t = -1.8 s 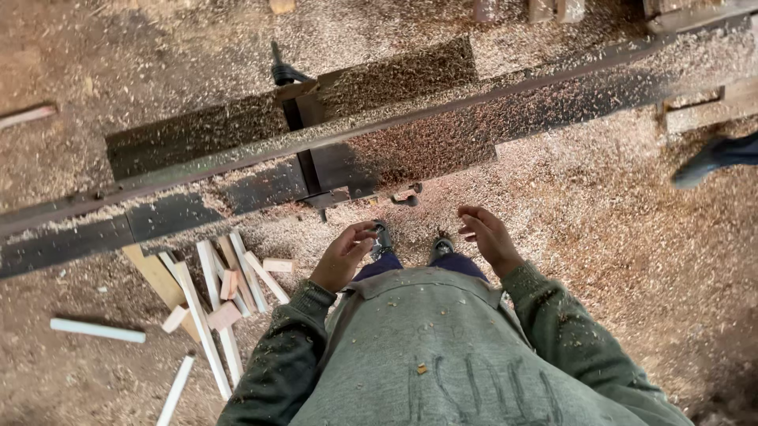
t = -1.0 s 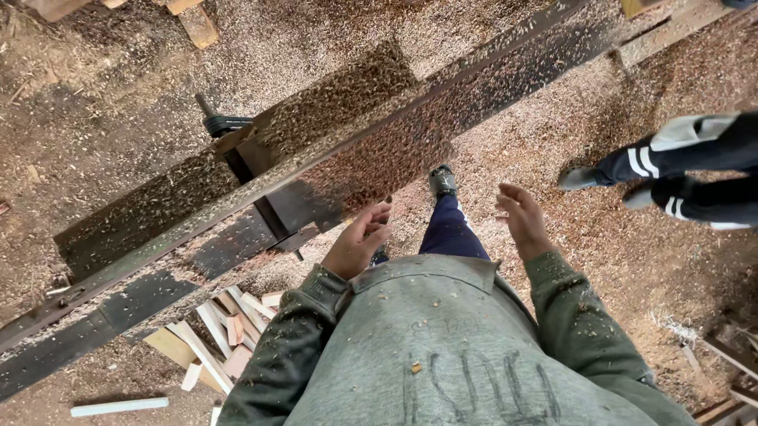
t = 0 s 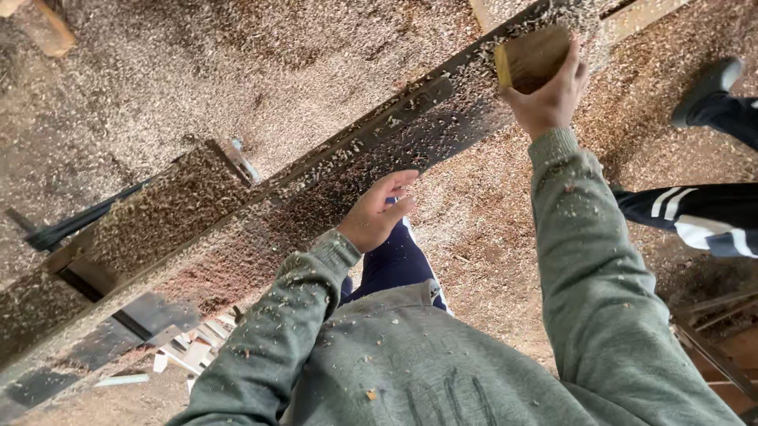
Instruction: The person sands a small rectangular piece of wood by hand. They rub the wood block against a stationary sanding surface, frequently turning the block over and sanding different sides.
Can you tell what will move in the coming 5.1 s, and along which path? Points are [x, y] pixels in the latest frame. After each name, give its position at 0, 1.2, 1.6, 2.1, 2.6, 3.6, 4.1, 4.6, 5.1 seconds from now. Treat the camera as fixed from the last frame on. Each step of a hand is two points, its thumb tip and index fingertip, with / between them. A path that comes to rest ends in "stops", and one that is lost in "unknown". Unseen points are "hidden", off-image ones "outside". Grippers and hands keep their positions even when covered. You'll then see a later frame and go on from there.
small rectangular wood block: [535, 59] outside [76, 425] [61, 393] [43, 400] [35, 398] [7, 417] outside outside
left hand: [411, 202]/[411, 174] outside/[190, 389] [215, 351]/[206, 329] [175, 308]/[207, 293] [169, 326]/[196, 305] [166, 337]/[187, 314] [143, 338]/[158, 322] outside/[66, 393] outside/[53, 396]
right hand: [505, 101]/[580, 46] outside/[204, 375] [184, 332]/[180, 305] [174, 323]/[148, 304] [157, 323]/[138, 306] [159, 315]/[131, 303] [122, 338]/[97, 325] [62, 362]/[90, 363] [103, 371]/[123, 357]

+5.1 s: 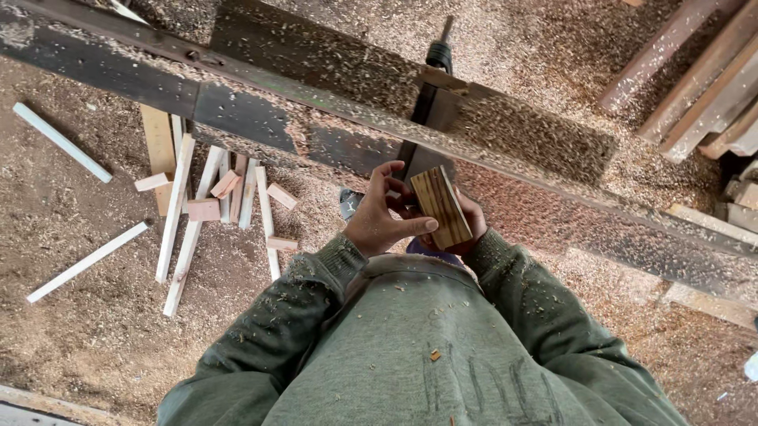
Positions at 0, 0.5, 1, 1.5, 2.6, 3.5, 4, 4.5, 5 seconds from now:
small rectangular wood block: [441, 207] [454, 195] [443, 185] [427, 173] [399, 161] [375, 173] [451, 199] [462, 191] [450, 182]
left hand: [432, 225]/[402, 164] [437, 223]/[416, 213] [455, 183]/[453, 192] [437, 176]/[429, 186] [408, 164]/[396, 176] [364, 189]/[345, 157] [446, 215]/[410, 166] [461, 209]/[452, 216] [456, 185]/[456, 201]
right hand: [457, 187]/[419, 184] [457, 210]/[466, 185] [455, 197]/[458, 174] [435, 181]/[440, 160] [406, 165]/[411, 147] [399, 154]/[370, 163] [474, 180]/[436, 185] [467, 205]/[476, 179] [459, 196]/[468, 177]

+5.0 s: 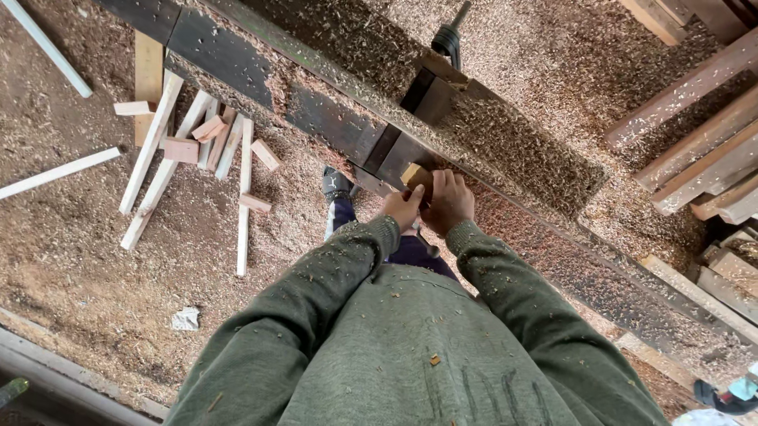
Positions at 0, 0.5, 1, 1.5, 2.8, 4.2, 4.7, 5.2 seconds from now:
small rectangular wood block: [418, 180] [406, 167] [393, 156] [358, 133] [442, 207] [402, 160] [383, 146] [337, 128]
left hand: [423, 185]/[421, 202] [409, 173]/[407, 181] [397, 163]/[398, 182] [360, 143]/[364, 161] [421, 208]/[398, 144] [410, 165]/[403, 185] [389, 151]/[382, 174] [327, 125]/[331, 143]
right hand: [422, 198]/[436, 180] [409, 182]/[422, 160] [395, 173]/[410, 149] [359, 153]/[374, 126] [469, 200]/[436, 187] [407, 169]/[421, 156] [388, 152]/[400, 142] [333, 128]/[349, 115]

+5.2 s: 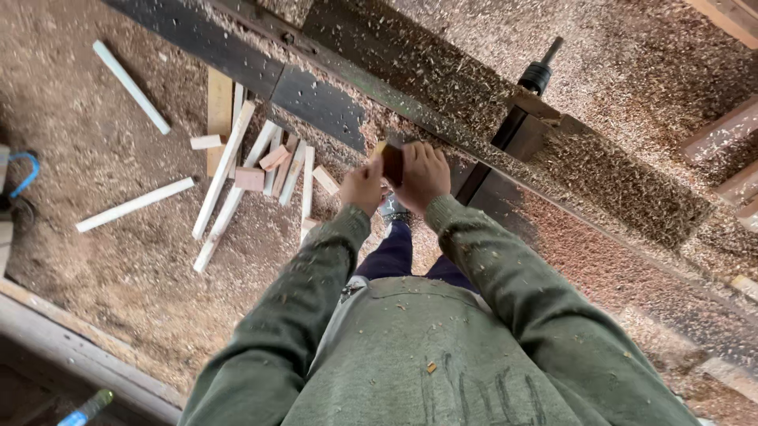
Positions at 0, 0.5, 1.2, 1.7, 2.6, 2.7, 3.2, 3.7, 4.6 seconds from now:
small rectangular wood block: [390, 162] [485, 252] [568, 292] [570, 300] [513, 234] [510, 229] [503, 220] [492, 207] [424, 167]
left hand: [379, 160]/[382, 175] [464, 253]/[490, 187] [588, 299]/[549, 259] [519, 252]/[518, 252] [515, 230]/[505, 249] [510, 231]/[500, 252] [507, 224]/[495, 248] [490, 214]/[492, 241] [422, 173]/[431, 198]
right hand: [387, 164]/[402, 151] [520, 228]/[476, 214] [594, 313]/[573, 276] [594, 314]/[564, 289] [518, 250]/[537, 231] [514, 250]/[534, 230] [501, 225]/[523, 219] [489, 216]/[509, 210] [421, 175]/[445, 165]

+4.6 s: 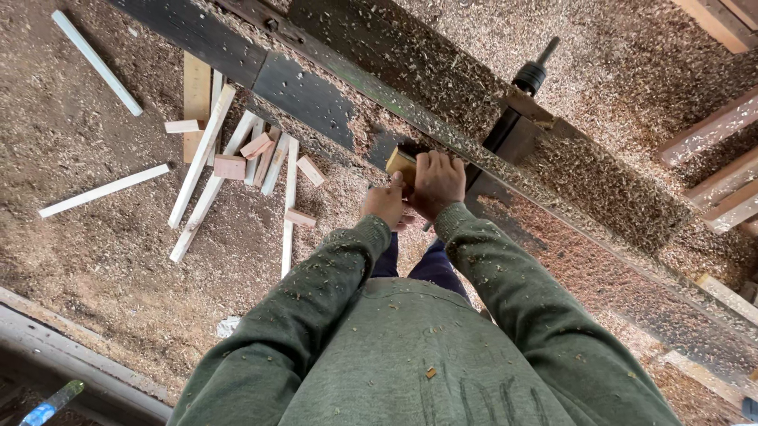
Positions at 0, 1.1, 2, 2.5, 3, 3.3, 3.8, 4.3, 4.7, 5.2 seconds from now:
small rectangular wood block: [403, 167] [539, 307] [499, 236] [481, 222] [471, 213] [459, 204] [417, 178] [477, 278] [555, 331] [625, 377]
left hand: [400, 173]/[408, 199] [534, 333]/[553, 236] [511, 262]/[495, 269] [486, 234]/[481, 247] [477, 229]/[475, 245] [465, 223]/[465, 243] [403, 202]/[422, 217] [475, 291]/[459, 202] [579, 382]/[578, 266] outside/[681, 367]
right hand: [398, 174]/[424, 165] [573, 294]/[522, 261] [488, 248]/[515, 230] [477, 233]/[496, 215] [467, 224]/[487, 206] [453, 215]/[476, 196] [411, 187]/[434, 173] [510, 241]/[467, 235] [592, 286]/[535, 263] [656, 359]/[597, 294]

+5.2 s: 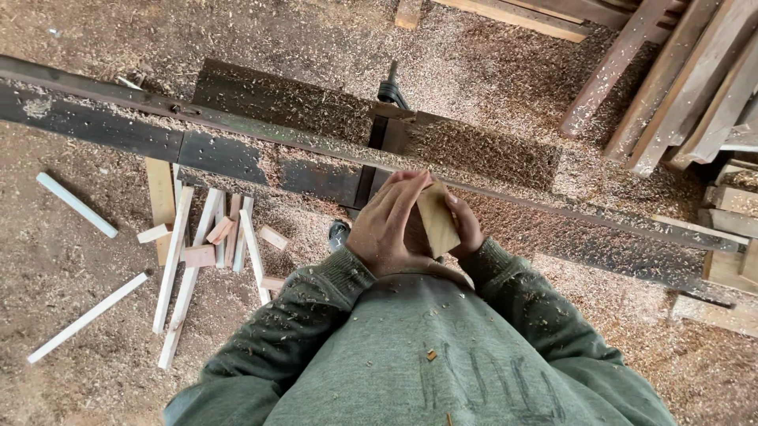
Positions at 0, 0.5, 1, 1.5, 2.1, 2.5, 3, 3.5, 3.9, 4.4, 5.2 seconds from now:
small rectangular wood block: [435, 220] [459, 230] [483, 224] [495, 233] [465, 198] [458, 197] [453, 206] [453, 212] [431, 211] [409, 210] [374, 197]
left hand: [443, 267]/[423, 173] [468, 260]/[450, 174] [491, 253]/[476, 203] [494, 252]/[485, 210] [462, 202]/[454, 196] [444, 203]/[453, 229] [436, 216]/[441, 228] [450, 214]/[449, 235] [427, 213]/[428, 230] [405, 212]/[406, 230] [381, 211]/[355, 205]
right hand: [450, 196]/[411, 177] [484, 213]/[437, 210] [522, 192]/[459, 196] [525, 209]/[483, 203] [502, 227]/[481, 197] [457, 213]/[470, 188] [456, 225]/[479, 198] [473, 216]/[457, 244] [443, 214]/[436, 247] [419, 213]/[416, 241] [388, 205]/[395, 197]

